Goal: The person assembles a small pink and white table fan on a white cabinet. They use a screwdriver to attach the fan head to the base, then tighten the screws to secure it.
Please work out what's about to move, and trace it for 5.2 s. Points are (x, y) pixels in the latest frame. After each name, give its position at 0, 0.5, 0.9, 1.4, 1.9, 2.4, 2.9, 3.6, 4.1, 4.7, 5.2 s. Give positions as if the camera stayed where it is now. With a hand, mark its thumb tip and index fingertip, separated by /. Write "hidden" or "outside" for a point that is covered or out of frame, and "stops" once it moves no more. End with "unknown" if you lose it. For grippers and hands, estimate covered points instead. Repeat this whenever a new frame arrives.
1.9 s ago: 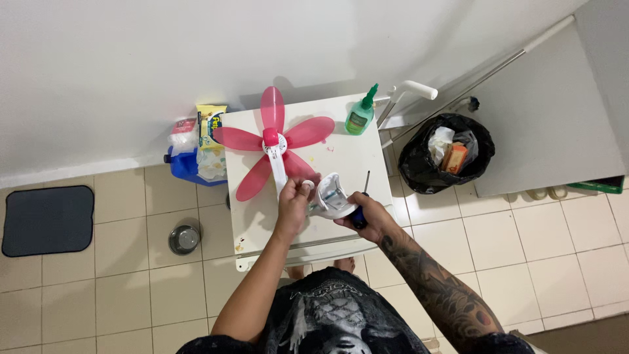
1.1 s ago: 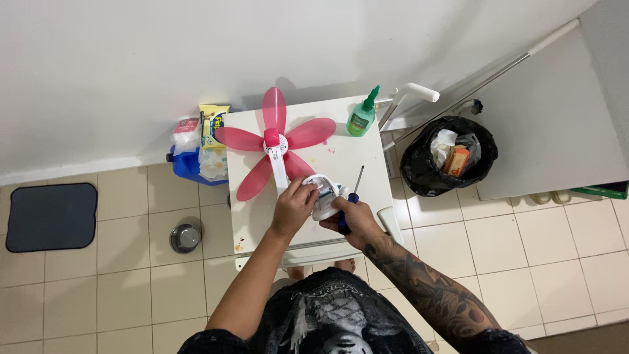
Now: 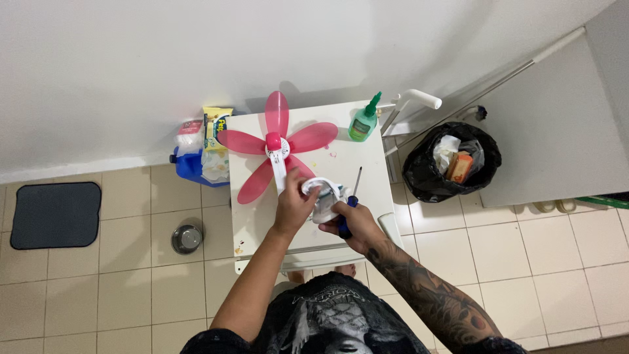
white clip-on fan base: (323, 199) (304, 179) (305, 181) (312, 182) (312, 184) (310, 187) (317, 187) (332, 202) stops
blue-handled screwdriver: (352, 203) (356, 202) (354, 205) (348, 206) (345, 208) (345, 207) (346, 207) (363, 213) (362, 218) (360, 224) (366, 224)
left hand: (319, 188)/(306, 177) (291, 172)/(292, 166) (293, 172)/(291, 168) (303, 173)/(301, 168) (301, 176)/(301, 171) (301, 179)/(300, 177) (304, 183)/(302, 172) (323, 203)/(321, 187) (338, 220)/(336, 186) (337, 217)/(332, 182) (310, 186)/(302, 168)
right hand: (336, 204)/(330, 209) (360, 213)/(361, 199) (362, 219)/(361, 201) (354, 220)/(355, 202) (351, 220)/(352, 203) (350, 220)/(350, 200) (351, 216)/(347, 205) (354, 217)/(344, 208) (355, 204)/(341, 203) (364, 203)/(346, 209) (368, 204)/(353, 207)

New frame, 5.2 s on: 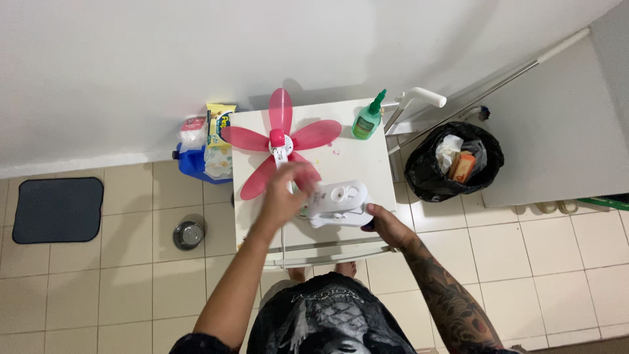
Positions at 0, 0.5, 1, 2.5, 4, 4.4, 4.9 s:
pink and white fan head: (281, 147) (280, 145) (280, 141) (223, 128) (248, 122) (277, 125) (276, 141)
white clip-on fan base: (339, 205) (350, 219) (347, 217) (327, 194) (334, 201) (339, 197) (334, 189)
blue-handled screwdriver: (369, 225) (383, 241) (382, 240) (359, 217) (366, 225) (372, 219) hidden
left hand: (314, 186)/(306, 167) (291, 178)/(293, 179) (293, 168)/(293, 166) (304, 168)/(277, 139) (296, 170)/(293, 161) (317, 197)/(308, 174) (320, 193)/(311, 172)
right hand: (372, 205)/(356, 208) (382, 221)/(372, 235) (378, 217)/(372, 236) (359, 193)/(346, 206) (367, 194)/(353, 209) (370, 181)/(356, 209) (358, 200)/(357, 191)

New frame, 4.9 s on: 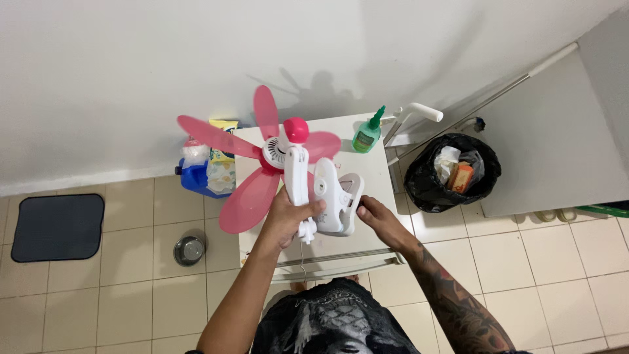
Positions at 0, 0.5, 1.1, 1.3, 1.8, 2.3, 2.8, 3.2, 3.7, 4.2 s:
pink and white fan head: (281, 153) (288, 156) (280, 171) (275, 171) (284, 169) (281, 146) (267, 151) (265, 152) (269, 158) (281, 165)
blue-handled screwdriver: hidden hidden hidden hidden hidden (375, 233) (380, 238) (371, 231) (380, 214) (366, 208)
left hand: (324, 203)/(314, 183) (324, 202)/(319, 192) (323, 200)/(319, 194) (325, 200)/(320, 193) (327, 204)/(322, 194) (310, 184)/(310, 180) (306, 183)/(304, 177) (307, 183)/(303, 177) (306, 186)/(303, 182) (315, 198)/(308, 192)
right hand: (360, 210)/(359, 200) (354, 214)/(348, 198) (351, 242)/(347, 206) (342, 244)/(347, 208) (359, 229)/(355, 198) (379, 199)/(353, 200) (361, 230)/(354, 212) (357, 225)/(350, 216) (367, 217)/(370, 216) (354, 202)/(356, 205)

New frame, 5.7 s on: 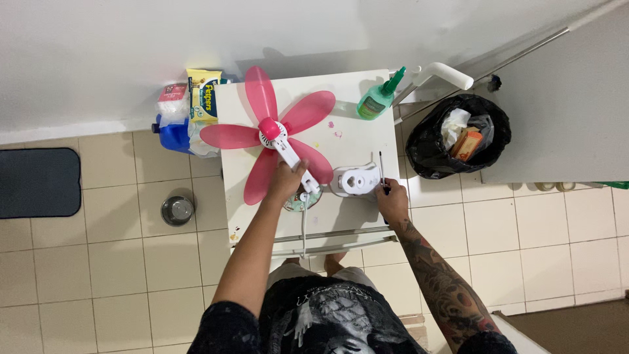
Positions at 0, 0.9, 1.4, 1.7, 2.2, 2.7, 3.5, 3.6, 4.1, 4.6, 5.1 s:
blue-handled screwdriver: (383, 182) (305, 199) (313, 201) (318, 196) (333, 205) (359, 205) (358, 204) (358, 204) (380, 186) (364, 171) (374, 179)
small round white fastener: hidden hidden hidden hidden hidden (338, 190) (336, 196) (334, 196) (318, 201) (328, 195) (333, 195)
left hand: (306, 161)/(298, 165) (297, 198)/(298, 193) (302, 197)/(303, 190) (299, 196)/(297, 193) (309, 196)/(308, 199) (323, 192)/(329, 188) (335, 197)/(333, 196) (336, 197)/(332, 197) (317, 200)/(317, 198) (326, 194)/(327, 193) (330, 190)/(332, 188)
right hand: (378, 186)/(385, 182) (305, 206)/(306, 203) (310, 203)/(309, 199) (314, 201)/(311, 190) (318, 195)/(315, 197) (343, 192)/(339, 197) (339, 200)/(341, 200) (338, 200)/(340, 202) (361, 201)/(371, 181) (351, 198)/(366, 164) (355, 203)/(370, 172)

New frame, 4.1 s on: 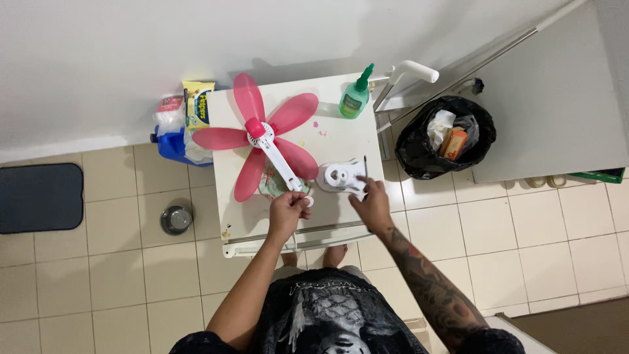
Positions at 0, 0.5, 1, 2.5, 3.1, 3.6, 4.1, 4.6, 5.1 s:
white clip-on fan base: (342, 177) (338, 178) (339, 182) (350, 207) (343, 206) (327, 180) (312, 161) (318, 167) (319, 169)
blue-handled screwdriver: (367, 182) (351, 170) (360, 176) (367, 205) (363, 197) (377, 187) (363, 191) (353, 194) (350, 195)
small round white fastener: (309, 201) (319, 195) (322, 194) hidden hidden hidden hidden (310, 156) (310, 158)
left hand: (307, 199)/(307, 198) (316, 194)/(317, 193) (319, 189)/(321, 187) (347, 199)/(348, 194) (342, 198)/(333, 179) (318, 168)/(308, 162) (302, 154)/(292, 150) (313, 158)/(304, 155) (310, 160)/(305, 146)
right hand: (349, 197)/(357, 178) (341, 197)/(353, 163) (344, 200)/(357, 170) (370, 200)/(346, 206) (361, 201)/(341, 201) (368, 191)/(366, 174) (365, 208)/(356, 179) (357, 207)/(348, 179) (355, 207)/(343, 184)

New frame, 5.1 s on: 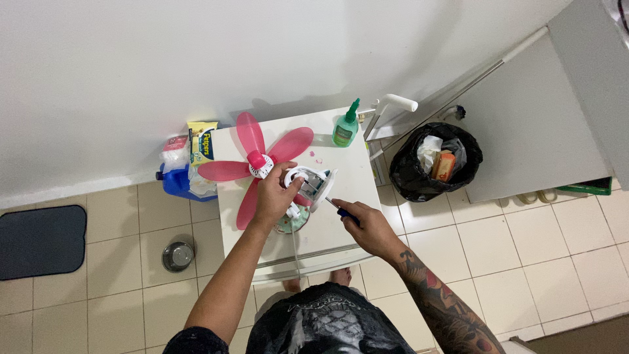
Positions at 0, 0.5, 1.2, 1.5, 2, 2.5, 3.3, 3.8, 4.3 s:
pink and white fan head: (260, 165) (260, 165) (260, 165) (260, 165) (260, 165) (260, 165) (262, 165) (253, 165) (210, 153)
white clip-on fan base: (310, 186) (311, 187) (320, 188) (331, 192) (331, 208) (330, 207) (339, 208) (339, 211) (325, 198)
blue-handled screwdriver: (340, 208) (340, 209) (346, 204) (356, 207) (359, 221) (357, 226) (372, 229) hidden hidden
left hand: (302, 178)/(296, 166) (301, 178)/(303, 174) (307, 183)/(304, 169) (328, 200)/(321, 175) (335, 203)/(327, 184) (336, 199)/(333, 181) (286, 190)/(284, 191) (274, 174)/(270, 171) (274, 171)/(236, 149)
right hand: (345, 220)/(333, 199) (345, 220)/(332, 198) (346, 214)/(344, 197) (347, 209)/(341, 198) (355, 210)/(347, 211) (357, 206)/(342, 216) (365, 213)/(359, 220) (362, 218)/(358, 217) (343, 205)/(337, 199)

